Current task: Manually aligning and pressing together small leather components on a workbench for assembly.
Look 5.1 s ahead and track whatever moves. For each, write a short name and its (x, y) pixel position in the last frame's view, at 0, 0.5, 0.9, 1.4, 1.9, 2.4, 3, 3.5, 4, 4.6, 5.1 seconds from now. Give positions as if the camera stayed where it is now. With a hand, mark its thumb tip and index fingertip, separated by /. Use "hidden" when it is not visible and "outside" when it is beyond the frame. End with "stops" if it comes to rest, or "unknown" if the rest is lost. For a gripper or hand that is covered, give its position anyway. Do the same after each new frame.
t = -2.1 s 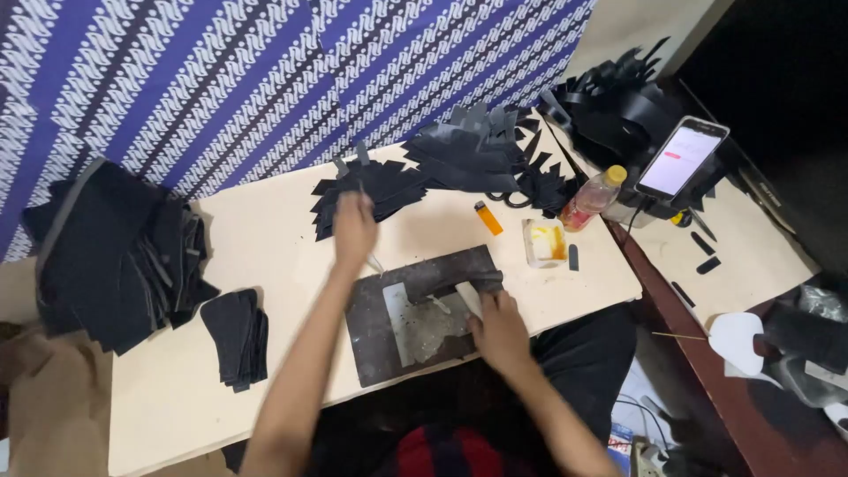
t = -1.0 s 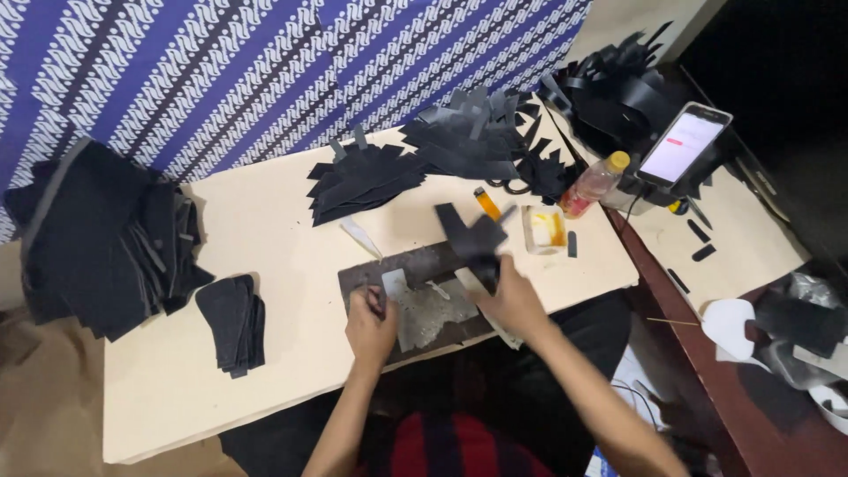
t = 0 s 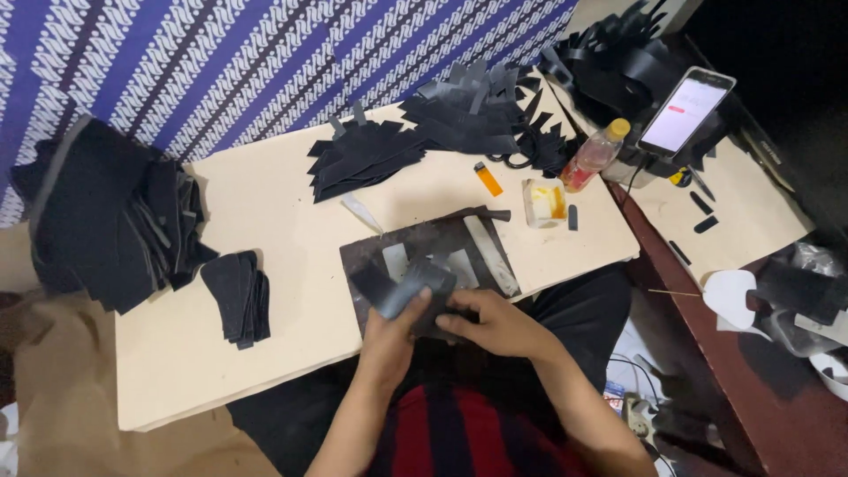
black leather piece with tab: (413, 291) (425, 302) (421, 311) (418, 312) (403, 292) (399, 286) (402, 288) (403, 287) (403, 288) (408, 286) (414, 287)
left hand: (436, 290)/(432, 282) (442, 277)/(409, 276) (416, 298)/(415, 278) (448, 316)/(413, 288) (419, 331)/(413, 318) (417, 326)/(411, 295) (419, 326)/(414, 295) (419, 325)/(415, 295) (421, 325)/(413, 293) (421, 320)/(407, 286) (408, 316)/(405, 287)
right hand: (439, 319)/(438, 325) (448, 285)/(458, 271) (442, 313)/(435, 292) (436, 308)/(438, 295) (398, 274)/(396, 263) (391, 259)/(394, 256) (394, 273)/(393, 263) (396, 275)/(398, 264) (403, 274)/(405, 274) (395, 252)/(399, 249) (396, 267)/(399, 259)

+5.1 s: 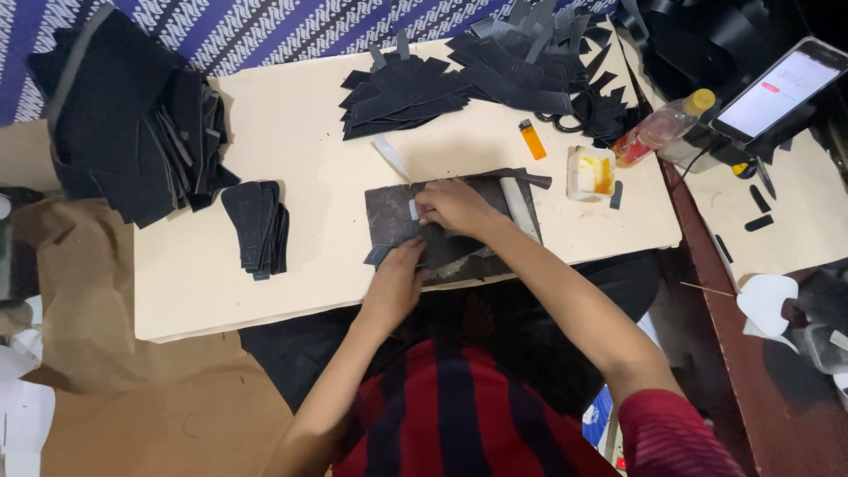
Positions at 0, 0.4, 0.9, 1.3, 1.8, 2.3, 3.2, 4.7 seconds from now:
hammer with pale handle: (517, 205) (517, 205) (517, 205) (517, 205) (517, 205) (517, 205) (468, 230) (467, 245)
thin metal hole punch: hidden (385, 220) (402, 231) (403, 230) (409, 232) (418, 230) (424, 231) (397, 229)
left hand: (426, 273)/(427, 243) (394, 222)/(403, 215) (416, 230)/(422, 232) (411, 232)/(423, 231) (423, 231)/(424, 233) (428, 230)/(423, 240) (430, 233)/(426, 235) (408, 226)/(410, 224)
right hand: (418, 221)/(423, 213) (417, 223)/(425, 215) (426, 219)/(419, 206) (425, 220)/(418, 206) (425, 221)/(420, 208) (426, 222)/(423, 210) (470, 236)/(471, 249) (473, 253)/(467, 272)

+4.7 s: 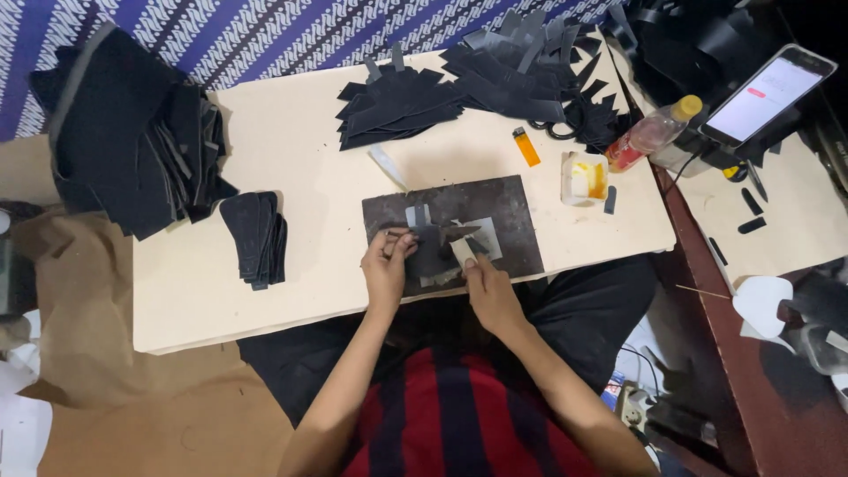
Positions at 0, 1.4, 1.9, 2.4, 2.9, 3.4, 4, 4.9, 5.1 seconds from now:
hammer with pale handle: (464, 253) (514, 223) (488, 208) (494, 213) stops
black leather piece with tab: (427, 253) (427, 253) (435, 259) (444, 250) (408, 176) (398, 105) stops
black leather piece with tab: hidden hidden hidden hidden hidden hidden (521, 81) (514, 94) (481, 123)
thin metal hole punch: (395, 238) (383, 220) (401, 248) (393, 231) (376, 267) (366, 257) (355, 263) (334, 269) hidden
left hand: (406, 235)/(407, 233) (383, 218)/(384, 225) (417, 248)/(416, 249) (399, 231)/(412, 232) (357, 251)/(368, 255) (369, 259)/(367, 249) (350, 265)/(363, 268) (334, 266)/(343, 267) (379, 249)/(394, 249)
right hand: (470, 261)/(465, 280) (509, 231)/(521, 233) (481, 216)/(496, 200) (474, 264)/(461, 261) (427, 184)/(428, 182) (488, 102)/(504, 84) (509, 98)/(510, 96) (505, 96)/(517, 102) (498, 132)/(509, 106)

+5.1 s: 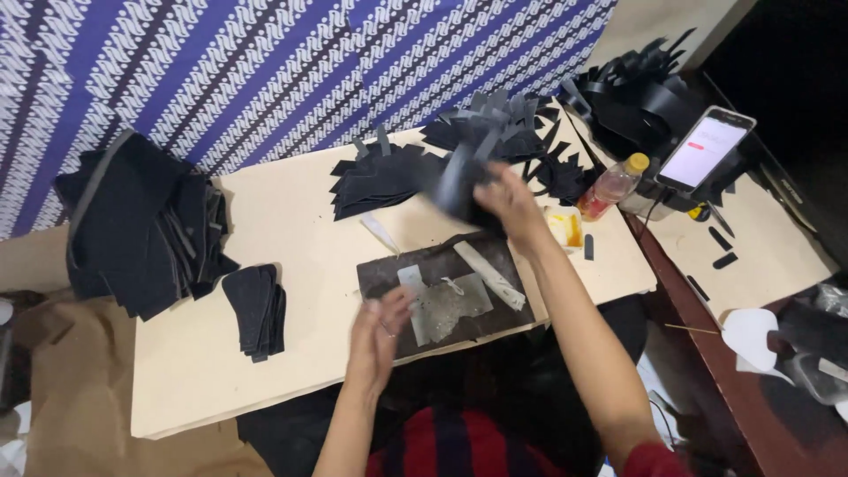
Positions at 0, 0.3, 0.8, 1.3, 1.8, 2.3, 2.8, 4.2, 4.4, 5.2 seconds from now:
black leather piece with tab: (461, 182) (424, 294) (430, 328) (424, 331) (420, 326) (416, 303) (418, 302) (418, 309) stops
thin metal hole punch: hidden hidden hidden hidden hidden hidden hidden (380, 288) (390, 286) (400, 290)
left hand: (375, 303)/(389, 302) (430, 291)/(421, 272) (416, 313)/(422, 298) (432, 320)/(424, 296) (428, 335)/(429, 341) (417, 336)/(425, 322) (425, 337)/(428, 310) (387, 291)/(396, 279) (406, 284)/(408, 286) (409, 290)/(413, 289)
right hand: (477, 188)/(485, 165) (452, 296)/(457, 270) (450, 302)/(446, 291) (448, 336)/(439, 315) (429, 305)/(435, 297) (411, 284)/(412, 278) (412, 275)/(414, 271) (422, 293)/(420, 289) stops

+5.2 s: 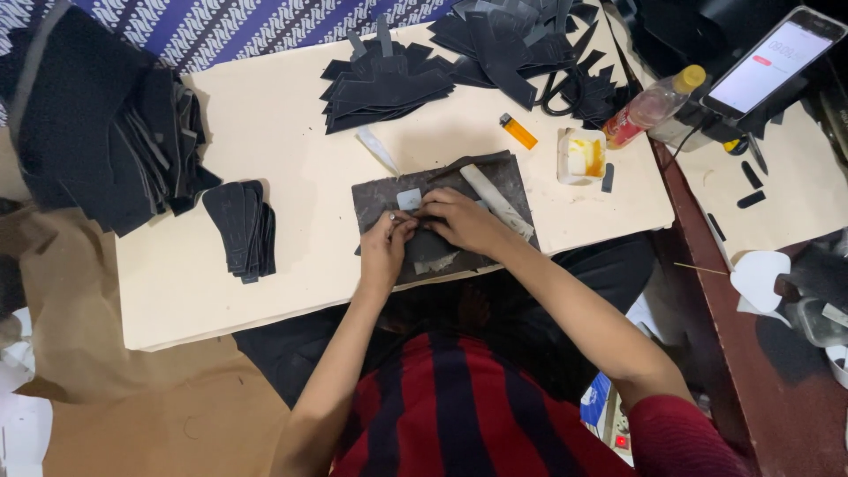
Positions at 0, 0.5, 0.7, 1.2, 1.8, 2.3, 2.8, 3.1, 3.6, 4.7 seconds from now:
hammer with pale handle: (489, 195) (489, 195) (481, 185) (446, 221) (446, 245) (462, 243) (476, 246) (494, 189) (486, 167) (497, 176)
black leather piece with tab: (423, 242) (430, 239) (432, 237) (430, 244) (424, 242) (430, 245) (418, 239) (418, 239) (428, 237) (422, 270)
thin metal hole punch: (398, 221) (409, 225) (412, 225) (417, 224) (415, 229) (420, 223) (342, 207) (378, 221) (395, 225) hidden
left hand: (407, 222)/(412, 221) (413, 224)/(421, 225) (420, 223)/(423, 227) (418, 226)/(422, 226) (420, 229)/(424, 223) (423, 225)/(424, 228) (337, 201)/(351, 198) (385, 213)/(393, 218) (412, 232)/(399, 227) (419, 253)/(417, 256)
right hand: (425, 224)/(420, 218) (438, 206)/(432, 196) (468, 188)/(489, 159) (454, 219)/(452, 217) (448, 245)/(459, 255) (458, 249)/(450, 246) (481, 251)/(480, 259) (488, 189)/(501, 188) (468, 187)/(478, 169) (435, 249)/(440, 225)

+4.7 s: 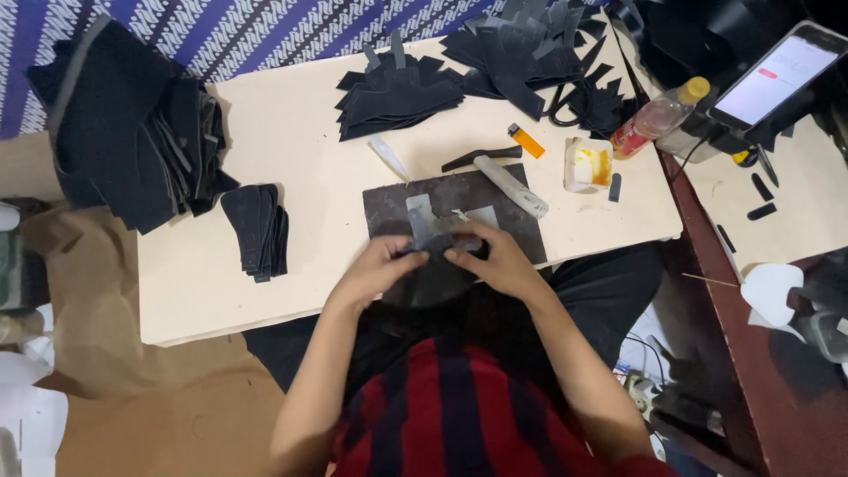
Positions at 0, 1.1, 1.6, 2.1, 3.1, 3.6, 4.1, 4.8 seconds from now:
hammer with pale handle: (504, 182) (495, 176) (495, 176) (495, 174) (451, 237) (455, 256) (482, 244) (478, 173)
black leather piece with tab: (429, 272) (436, 251) (436, 252) (436, 252) (434, 257) (434, 257) (428, 252) (432, 258)
thin metal hole punch: hidden (399, 234) (403, 237) (401, 235) (421, 235) (404, 228) (387, 221) (393, 243)
left hand: (427, 255)/(425, 259) (409, 234)/(414, 236) (412, 236)/(420, 236) (415, 235)/(419, 237) (430, 239)/(428, 242) (427, 241)/(427, 245) (383, 221)/(395, 225) (412, 237)/(416, 237)
right hand: (443, 251)/(447, 229) (496, 206)/(509, 177) (496, 196)/(509, 171) (497, 191)/(512, 177) (456, 250)/(468, 261) (460, 274)/(477, 286) (486, 260)/(494, 287) (471, 191)/(493, 165)

